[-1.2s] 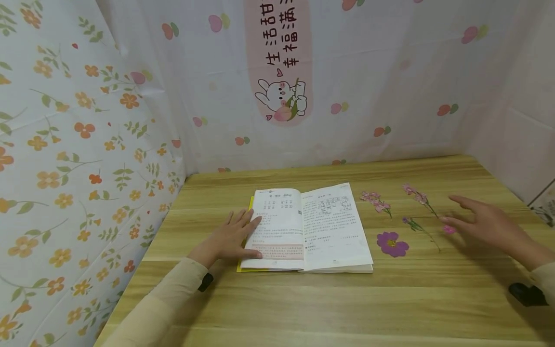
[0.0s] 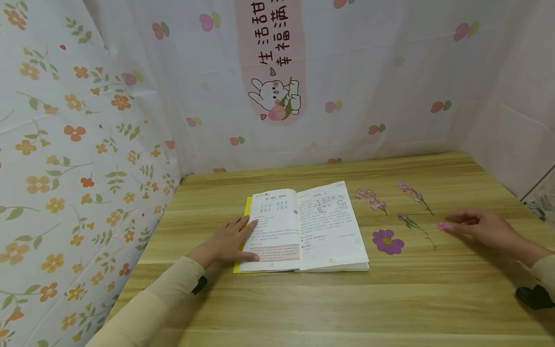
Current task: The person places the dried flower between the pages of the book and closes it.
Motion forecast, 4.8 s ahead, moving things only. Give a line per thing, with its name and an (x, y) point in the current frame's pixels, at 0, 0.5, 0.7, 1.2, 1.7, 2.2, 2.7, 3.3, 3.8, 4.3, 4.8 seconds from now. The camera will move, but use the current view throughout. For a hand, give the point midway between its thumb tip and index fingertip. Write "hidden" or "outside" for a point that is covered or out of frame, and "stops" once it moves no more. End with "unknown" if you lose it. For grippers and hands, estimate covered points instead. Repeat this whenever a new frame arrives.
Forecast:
small pink dried blossom: (443, 226) (444, 226) (443, 225) (444, 225) (425, 210) (377, 205) (339, 205) (316, 217) (309, 226) (304, 231) (304, 231)
right hand: (454, 221) (449, 222) (448, 224) (449, 224) (432, 211) (384, 204) (343, 204) (321, 217) (313, 227) (308, 232) (314, 217)

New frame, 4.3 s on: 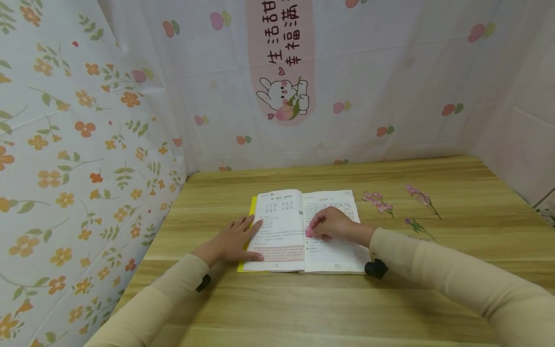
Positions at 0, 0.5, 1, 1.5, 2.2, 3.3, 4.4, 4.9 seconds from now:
right hand: (314, 233) (320, 219) (337, 195) (340, 198) (341, 198) (345, 180) (299, 235) (292, 250)

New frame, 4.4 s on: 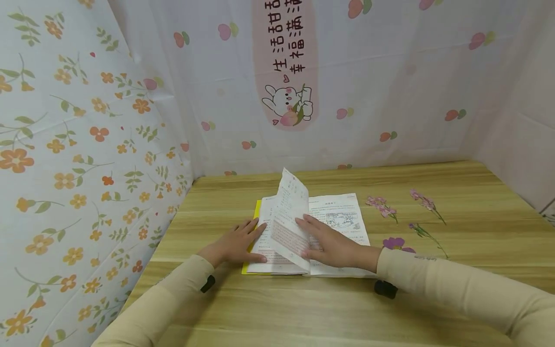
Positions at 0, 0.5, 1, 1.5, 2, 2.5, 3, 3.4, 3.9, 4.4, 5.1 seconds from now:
left hand: (268, 242) (262, 233) (256, 227) (269, 235) stops
right hand: (302, 237) (296, 253) (295, 259) (294, 260) (293, 261) (293, 259) (322, 245) (356, 230) (405, 212) (431, 220) (427, 229)

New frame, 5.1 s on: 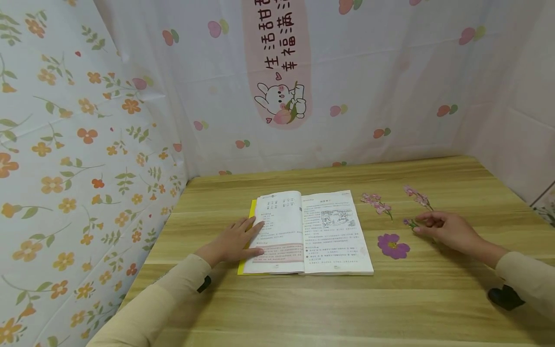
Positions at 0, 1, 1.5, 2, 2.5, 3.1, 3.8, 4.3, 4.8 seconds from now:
green-stemmed dried flower with purple bud: (414, 226) (414, 225) (414, 224) (410, 219) (386, 208) (348, 206) (314, 217) (308, 225) (308, 228)
right hand: (421, 225) (420, 227) (421, 226) (415, 220) (390, 206) (351, 210) (318, 222) (311, 227) (314, 219)

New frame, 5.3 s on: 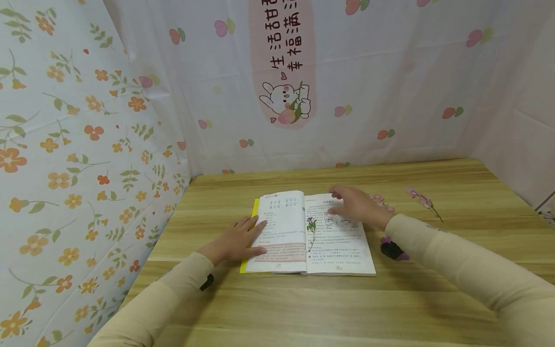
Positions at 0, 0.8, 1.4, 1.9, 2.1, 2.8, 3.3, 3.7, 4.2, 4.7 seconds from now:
right hand: (332, 202) (340, 200) (341, 201) (340, 196) (340, 189) (348, 177) (324, 208) (304, 232) (296, 249) (295, 256)

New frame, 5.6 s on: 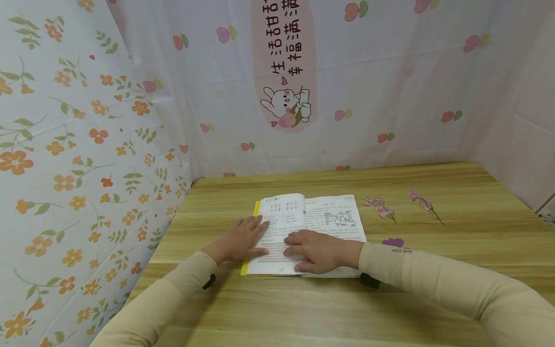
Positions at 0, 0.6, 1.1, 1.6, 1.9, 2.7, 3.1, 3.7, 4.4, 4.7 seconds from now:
right hand: (292, 263) (291, 260) (315, 240) (361, 212) (395, 195) (433, 197) (431, 200) stops

